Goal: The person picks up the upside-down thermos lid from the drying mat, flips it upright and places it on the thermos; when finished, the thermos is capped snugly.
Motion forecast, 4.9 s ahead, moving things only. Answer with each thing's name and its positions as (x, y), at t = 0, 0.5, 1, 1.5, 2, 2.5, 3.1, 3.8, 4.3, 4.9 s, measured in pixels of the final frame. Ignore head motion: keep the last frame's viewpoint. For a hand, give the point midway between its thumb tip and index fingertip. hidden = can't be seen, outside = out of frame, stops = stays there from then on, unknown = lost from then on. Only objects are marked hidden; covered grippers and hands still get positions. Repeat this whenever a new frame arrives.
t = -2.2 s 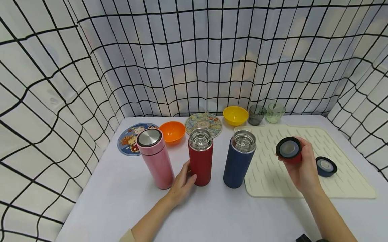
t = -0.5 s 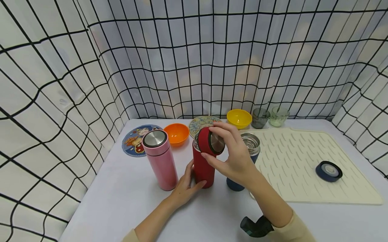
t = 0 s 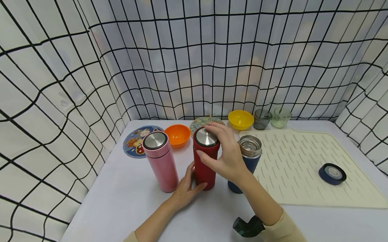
right hand: (195, 140) (196, 136) (196, 137) (197, 140) (197, 141) (199, 136) (198, 135) stops

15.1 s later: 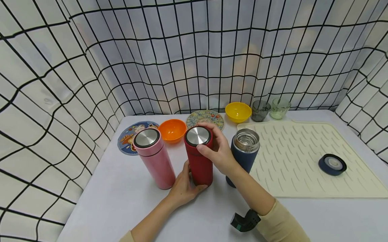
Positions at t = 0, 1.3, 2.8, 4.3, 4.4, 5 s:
left hand: (193, 170) (191, 168) (218, 184) (227, 172) stops
right hand: (191, 134) (193, 130) (271, 159) (327, 152) (322, 153) (319, 157)

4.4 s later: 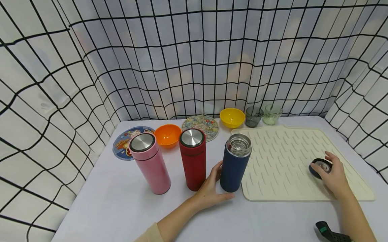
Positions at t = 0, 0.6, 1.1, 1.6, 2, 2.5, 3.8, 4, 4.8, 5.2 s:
navy blue thermos lid: (321, 168) (320, 167) (319, 159) (309, 148) (287, 145) (263, 142) (245, 139) (242, 139) (237, 140) (237, 140)
right hand: (312, 157) (309, 161) (311, 154) (302, 148) (281, 142) (260, 141) (241, 137) (236, 137) (232, 138) (231, 138)

